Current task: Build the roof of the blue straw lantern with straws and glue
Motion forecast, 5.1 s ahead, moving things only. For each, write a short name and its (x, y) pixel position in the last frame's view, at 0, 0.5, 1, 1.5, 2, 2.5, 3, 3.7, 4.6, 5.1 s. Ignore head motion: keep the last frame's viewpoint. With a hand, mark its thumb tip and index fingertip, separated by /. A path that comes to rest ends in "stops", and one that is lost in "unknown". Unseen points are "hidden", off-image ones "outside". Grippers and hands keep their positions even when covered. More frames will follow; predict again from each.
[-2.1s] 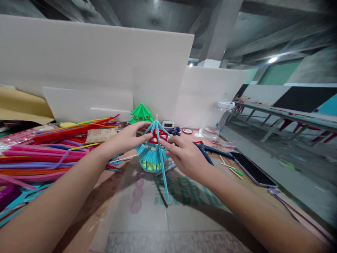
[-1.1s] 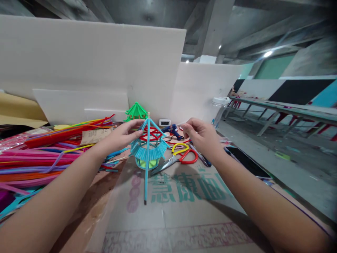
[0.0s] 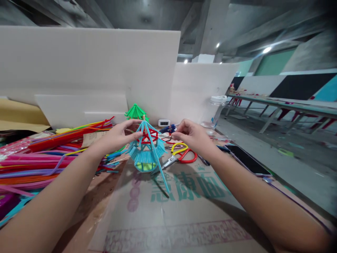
long blue straw: (162, 172) (162, 172) (162, 172) (162, 172) (162, 172) (163, 168) (163, 171) (161, 170) (153, 173) (139, 176)
left hand: (144, 133)/(144, 124) (142, 131)/(143, 122) (140, 129)/(141, 120) (135, 125)/(136, 118) (146, 130)/(145, 124) (146, 132)/(145, 124) (146, 133)/(145, 125) (145, 132)/(145, 125) (145, 132)/(145, 124) (141, 129)/(143, 121)
right hand: (172, 134)/(177, 134) (170, 135)/(170, 137) (169, 134)/(172, 142) (170, 137)/(166, 133) (154, 154)/(156, 141) (158, 150)/(154, 145) (155, 151)/(153, 144) (154, 153)/(155, 145) (156, 152)/(156, 143) (180, 154)/(177, 152)

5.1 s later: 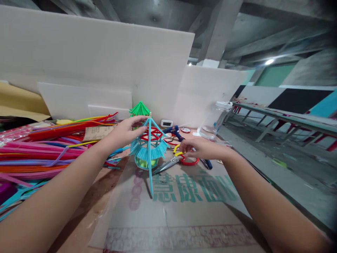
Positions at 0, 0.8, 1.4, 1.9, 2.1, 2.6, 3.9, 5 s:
red and yellow handled scissors: (178, 158) (181, 160) (186, 156) (192, 152) (186, 151) (184, 150) (182, 172) (180, 172)
left hand: (150, 127)/(151, 120) (146, 125)/(147, 121) (144, 129)/(146, 124) (146, 129)/(149, 124) (146, 129)/(149, 124) (147, 129)/(149, 124) (143, 122)/(146, 118) (147, 131)/(147, 125)
right hand: (185, 155)/(181, 153) (187, 162)/(177, 157) unknown

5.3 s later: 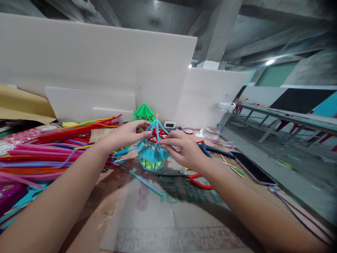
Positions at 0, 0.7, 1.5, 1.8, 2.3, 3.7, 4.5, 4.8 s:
dark blue hot glue gun: (178, 129) (178, 129) (177, 132) (176, 131) (191, 116) (184, 127) stops
left hand: (154, 133)/(153, 127) (152, 132)/(152, 124) (150, 128)/(152, 123) (150, 124)/(151, 121) (151, 127)/(152, 123) stops
right hand: (165, 145)/(157, 143) (169, 142)/(178, 148) (185, 135)/(184, 133) (176, 137)/(178, 135) (184, 121)/(182, 124) (175, 134)/(178, 134) stops

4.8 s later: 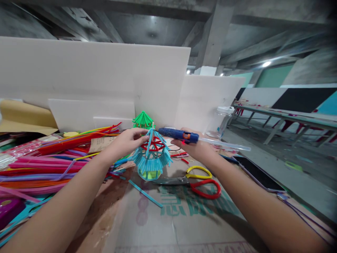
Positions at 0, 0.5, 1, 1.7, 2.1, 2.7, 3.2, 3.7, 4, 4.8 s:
dark blue hot glue gun: (180, 135) (180, 135) (180, 135) (180, 134) (180, 134) (180, 134) (180, 135) (181, 134) (181, 134) (189, 126)
right hand: (171, 141)/(177, 141) (171, 140)/(175, 140) (171, 140)/(174, 140) (171, 140)/(175, 139) (172, 141)/(175, 139) (172, 141)/(175, 139) (172, 141)/(176, 140) (173, 140)/(177, 140) (173, 140)/(177, 140) (181, 132)/(182, 137)

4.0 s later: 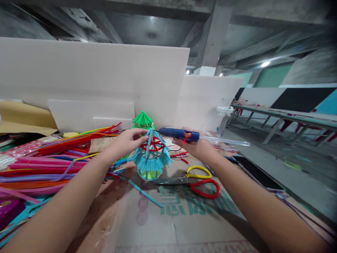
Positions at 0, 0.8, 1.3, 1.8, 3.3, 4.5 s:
long blue straw: (145, 194) (145, 194) (145, 194) (145, 194) (167, 148) (165, 152)
dark blue hot glue gun: (180, 134) (188, 125) (178, 132) (175, 137) (179, 135) (179, 135)
right hand: (172, 140)/(177, 140) (180, 131)/(182, 137) (178, 136)/(180, 137) (181, 140)/(182, 138) (162, 140)/(166, 149) (159, 145)/(164, 153)

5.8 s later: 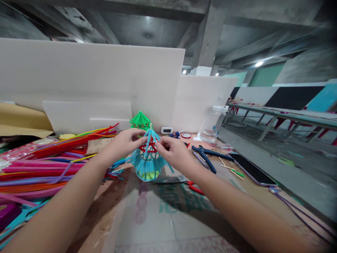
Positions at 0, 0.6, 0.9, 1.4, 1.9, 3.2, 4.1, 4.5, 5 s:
long blue straw: (161, 150) (155, 150) (156, 152) (146, 149) (147, 151) (159, 151) (157, 153) (151, 154) (151, 154)
left hand: (149, 138)/(150, 135) (148, 138)/(149, 134) (148, 137)/(149, 135) (148, 138)/(149, 136) (150, 139)/(151, 135) (148, 138)/(149, 135) (148, 137)/(150, 134) (145, 134)/(146, 133) (153, 139)/(140, 148)
right hand: (156, 144)/(160, 152) (155, 150)/(163, 159) (154, 154)/(161, 161) (154, 154)/(152, 148) (151, 153)/(150, 155) (160, 151)/(164, 160) (157, 150)/(166, 161) (180, 136)/(186, 143) (177, 143)/(178, 137)

